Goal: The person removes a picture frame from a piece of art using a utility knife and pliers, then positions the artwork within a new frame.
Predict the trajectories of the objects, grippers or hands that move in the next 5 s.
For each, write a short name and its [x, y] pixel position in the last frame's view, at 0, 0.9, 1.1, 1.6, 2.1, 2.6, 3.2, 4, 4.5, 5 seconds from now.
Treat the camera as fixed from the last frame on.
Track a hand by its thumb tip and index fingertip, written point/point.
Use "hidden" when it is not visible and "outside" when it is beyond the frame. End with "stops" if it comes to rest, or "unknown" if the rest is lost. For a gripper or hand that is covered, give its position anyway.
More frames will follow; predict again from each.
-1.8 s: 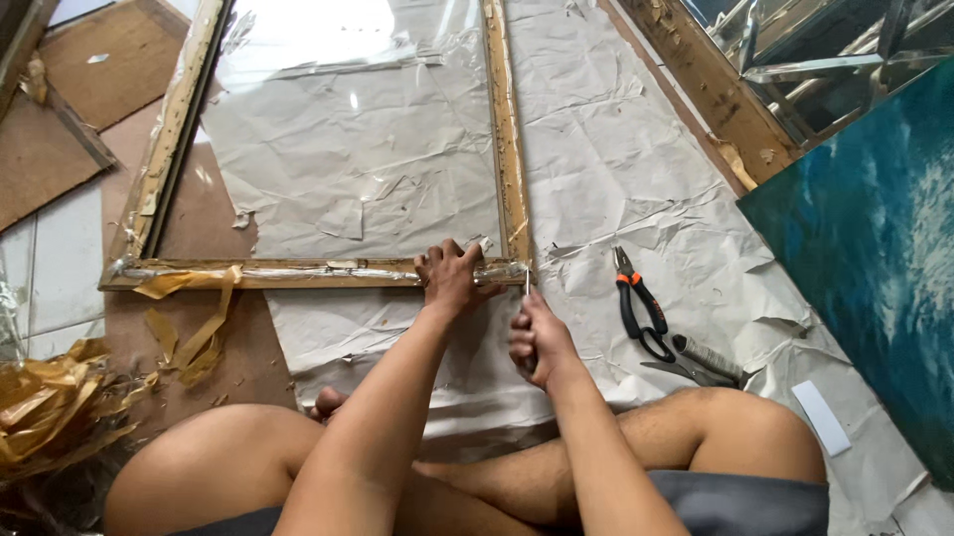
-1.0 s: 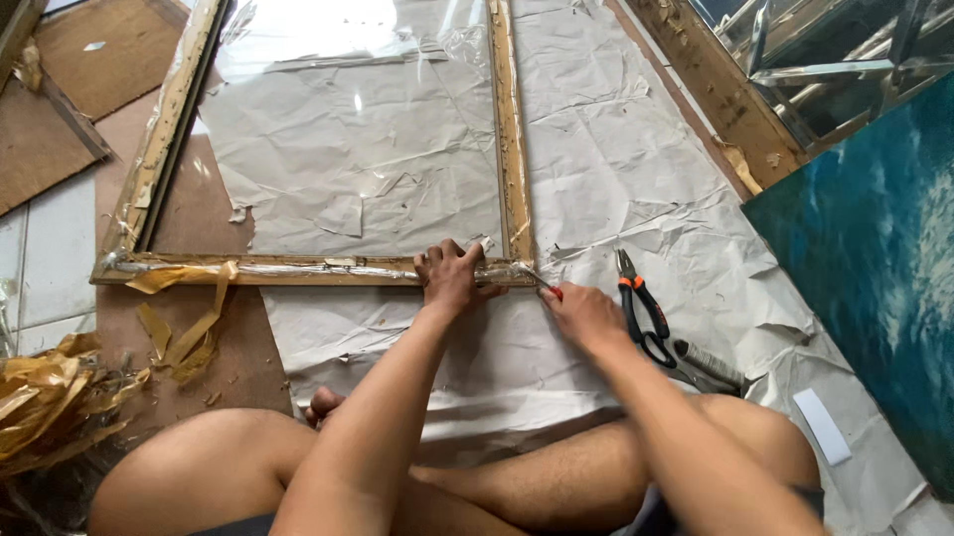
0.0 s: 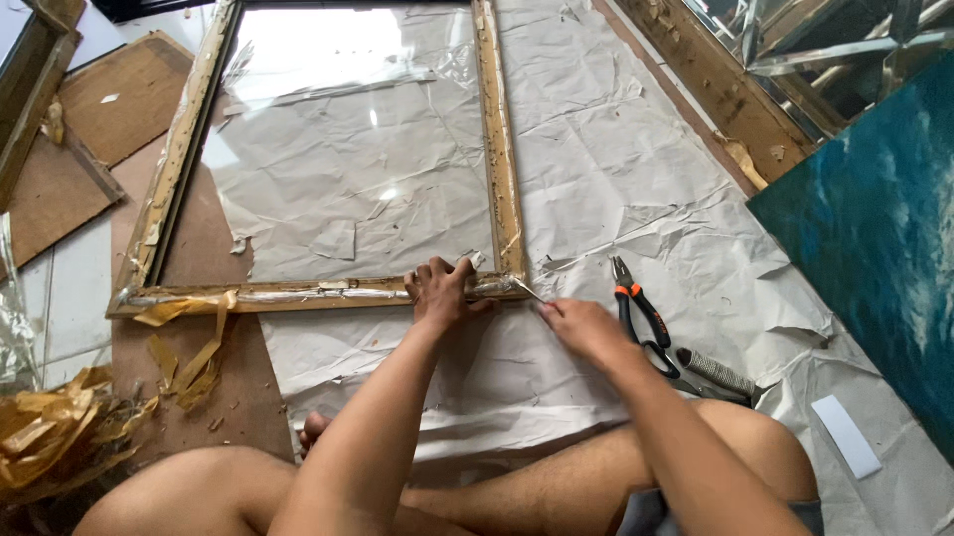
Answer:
red and clear screwdriver: [549, 307] [552, 416] stops
orange and black pliers: [634, 302] [581, 287] [559, 301] [570, 296] [554, 313] [550, 320] [574, 278] [543, 302] [538, 291] [546, 242]
left hand: [492, 306]/[468, 277] [474, 345]/[453, 286] [472, 344]/[453, 284] [475, 356]/[453, 284] [474, 357]/[455, 284] [471, 355]/[454, 283] [498, 311]/[492, 260] [490, 287]/[497, 274] [492, 289]/[497, 274] [489, 307]/[501, 265]
right hand: [540, 308]/[546, 323] [580, 299]/[589, 303] [551, 319]/[568, 317] [567, 309]/[582, 299] [554, 294]/[540, 312] [529, 329]/[544, 352] [569, 282]/[585, 294] [549, 325]/[562, 326] [538, 302]/[560, 323] [552, 227]/[540, 248]

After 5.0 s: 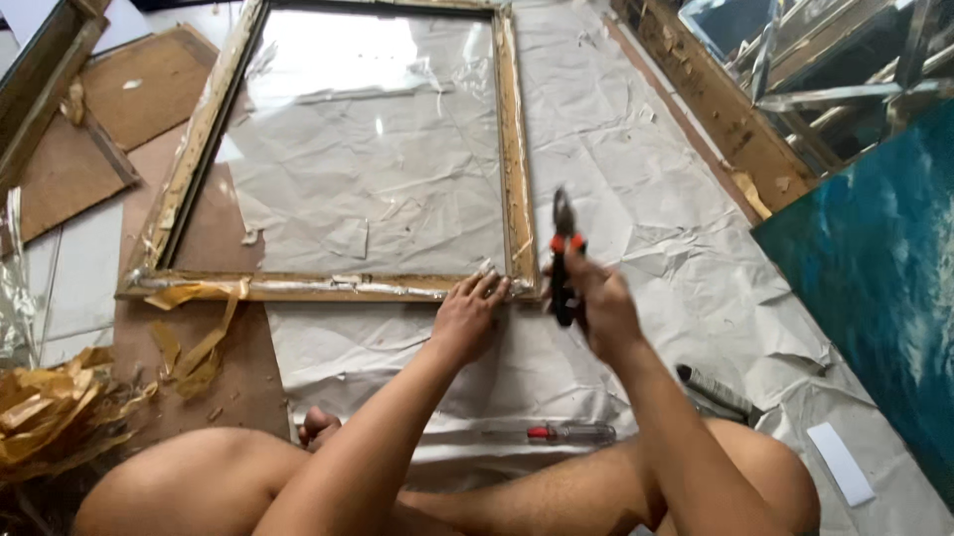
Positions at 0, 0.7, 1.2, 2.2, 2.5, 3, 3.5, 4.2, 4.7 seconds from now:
red and clear screwdriver: [556, 433] [556, 433] [556, 433] [584, 284] [583, 288] [566, 291] [566, 304] [547, 325] [539, 330]
orange and black pliers: [566, 261] [558, 312] [562, 309] [610, 339] stops
left hand: [493, 323]/[508, 282] [495, 303]/[496, 290] [490, 304]/[496, 288] [483, 313]/[480, 281] [480, 314]/[478, 280] [480, 315]/[480, 280] stops
right hand: [566, 247]/[552, 267] [554, 330]/[563, 321] [563, 325]/[571, 324] [582, 295]/[569, 281] [585, 297]/[575, 286] [561, 292]/[561, 287] [559, 302]/[565, 303] [544, 333]/[551, 335] [540, 340]/[543, 337]

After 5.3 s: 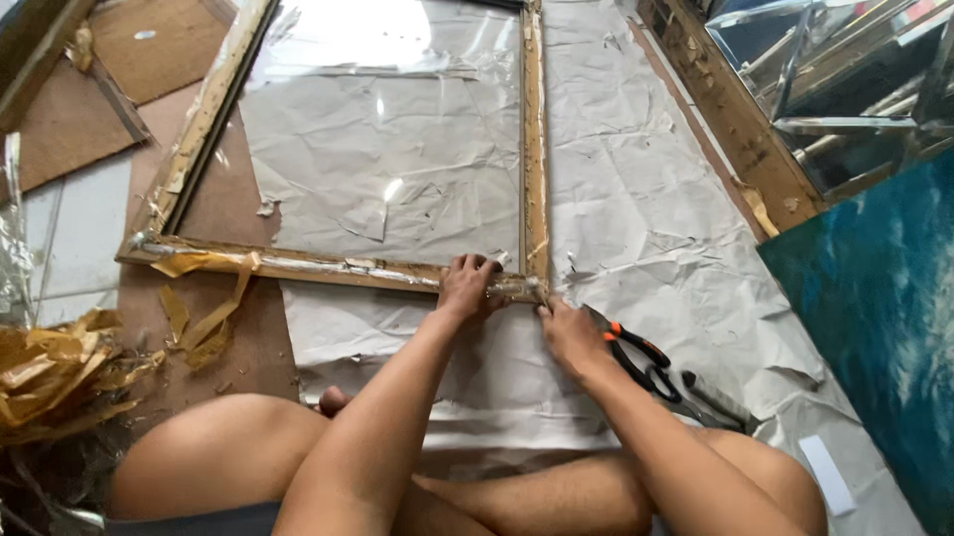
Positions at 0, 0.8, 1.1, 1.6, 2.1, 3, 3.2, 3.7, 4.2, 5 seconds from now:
red and clear screwdriver: [549, 308] [549, 393] stops
orange and black pliers: [626, 341] [614, 337] [605, 304] [552, 307] [549, 325] [537, 314] [560, 314] [643, 313] stops
black-handled scissors: [683, 402] [683, 402] [683, 402] [683, 402] [683, 402] [683, 402] [683, 402] [683, 402] [667, 394] [731, 324]
broad knife with wrapped handle: [727, 405] [727, 405] [727, 405] [727, 405] [727, 405] [727, 405] [727, 405] [727, 405] [747, 349] [773, 273]
small white wad of string: [532, 289] [532, 289] [532, 289] [532, 289] [532, 289] [509, 265] [511, 260] [495, 243] [518, 246] [551, 238]
left hand: [503, 302]/[497, 271] [496, 284]/[465, 245] [495, 281]/[459, 247] [493, 283]/[459, 247] [488, 290]/[476, 253] [509, 304]/[501, 251] [509, 270]/[506, 258] [501, 255]/[493, 256] [526, 256]/[513, 250] [500, 234]/[498, 234]
right hand: [541, 307]/[550, 318] [605, 365]/[625, 358] [591, 310]/[593, 324] [543, 322]/[559, 323] [533, 306]/[533, 338] [531, 299]/[534, 333] [535, 304]/[533, 326] [627, 346]/[635, 340] [647, 373]/[661, 371] [786, 274]/[783, 286]

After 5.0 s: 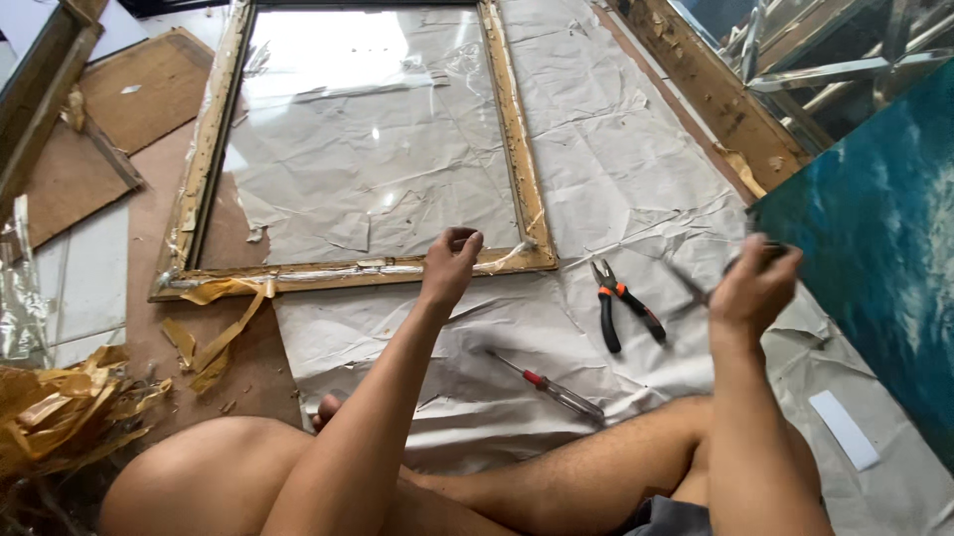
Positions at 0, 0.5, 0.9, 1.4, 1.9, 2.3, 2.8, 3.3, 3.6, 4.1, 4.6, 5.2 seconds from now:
black-handled scissors: [713, 293] [515, 273] [550, 242] [586, 259] [589, 269] [558, 274] [541, 283] [530, 304] [498, 298] [512, 302] [460, 381] [465, 389]
broad knife with wrapped handle: [754, 238] [721, 291] stops
small white wad of string: [525, 247] [525, 247] [525, 247] [525, 247] [494, 211] [495, 210] [485, 206] [505, 215] [505, 215] hidden hidden hidden
left hand: [478, 234]/[478, 235] [471, 235]/[531, 237] [454, 202]/[501, 201] [503, 255]/[500, 252] [499, 251]/[497, 250] [496, 256]/[494, 254] [485, 247]/[483, 241] [492, 248]/[489, 243] [509, 257]/[505, 253] [345, 284]/[351, 291] [469, 353]/[471, 326] [458, 315]/[445, 262]
right hand: [760, 237]/[763, 249] [540, 261]/[572, 253] [519, 271]/[527, 266] [611, 247]/[594, 262] [598, 303]/[612, 271] [581, 292]/[581, 273] [562, 297]/[559, 277] [532, 334]/[553, 306] [487, 311]/[516, 303] [512, 321]/[519, 311] [470, 402]/[468, 381] [583, 323]/[612, 322]

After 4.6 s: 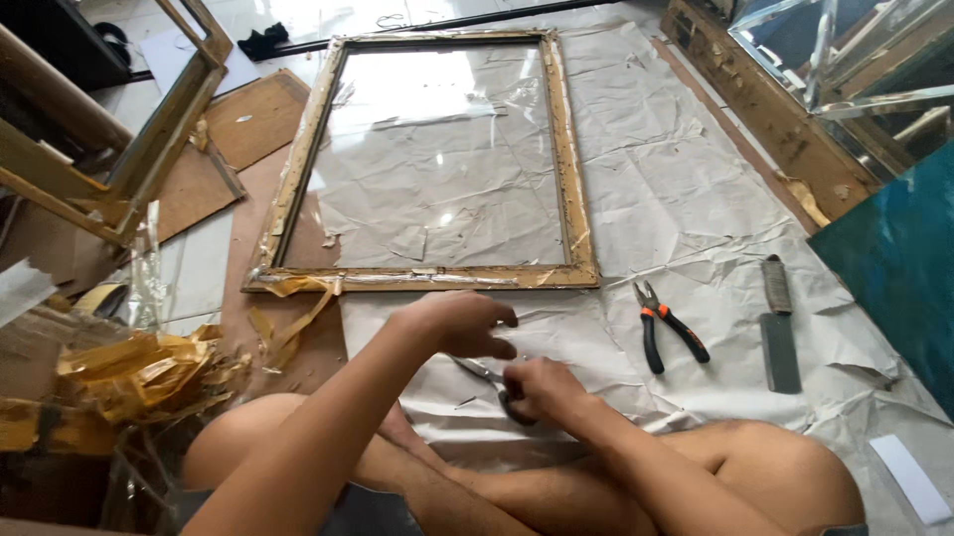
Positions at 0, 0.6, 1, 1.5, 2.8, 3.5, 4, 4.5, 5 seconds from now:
red and clear screwdriver: [584, 393] [584, 393] [584, 393] [584, 393] [584, 393] [585, 385] [608, 331] [592, 338] [578, 336]
orange and black pliers: [662, 323] [650, 311] [620, 288] [590, 298] [578, 326] [500, 367] stops
left hand: [511, 355]/[515, 332] [505, 323]/[495, 274] [504, 331]/[496, 275] [512, 326]/[498, 277] [505, 327]/[498, 277] [470, 298]/[452, 263] [504, 305]/[490, 272] [499, 305]/[500, 276] [497, 304]/[501, 276]
right hand: [511, 406]/[510, 386] [627, 341]/[659, 343] [613, 315]/[629, 316] [582, 311]/[601, 330] [563, 330]/[581, 352] [599, 407]/[596, 394] [600, 338]/[603, 349] [579, 342]/[591, 330] [560, 333]/[576, 324]

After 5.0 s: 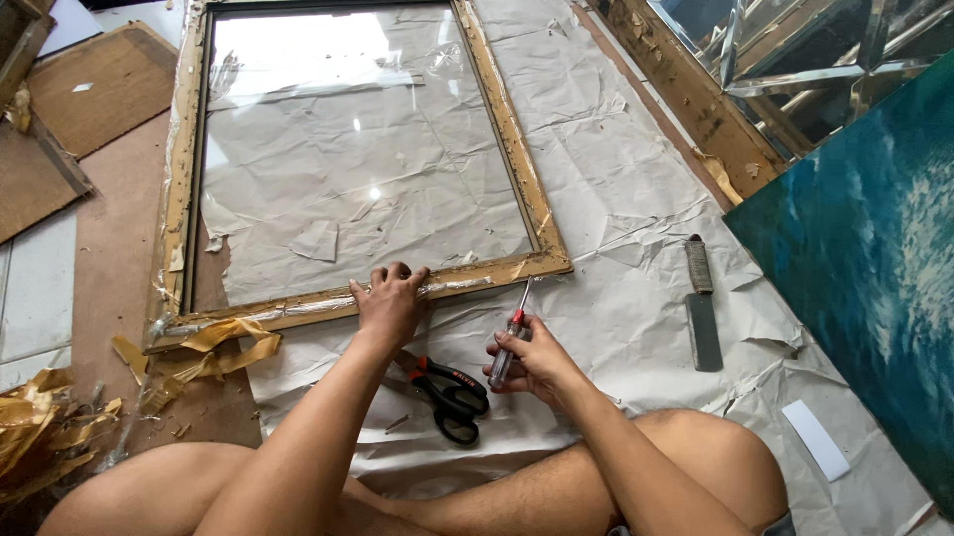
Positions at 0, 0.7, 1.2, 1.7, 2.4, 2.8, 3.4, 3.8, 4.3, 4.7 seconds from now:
right hand: [494, 334]/[510, 320] [494, 330]/[503, 323] [495, 330]/[507, 323] [494, 330]/[506, 324] [495, 329]/[507, 323] [505, 319]/[515, 313] [497, 330]/[507, 321] [524, 300]/[512, 306] [511, 319]/[511, 314] [510, 319]/[515, 311]

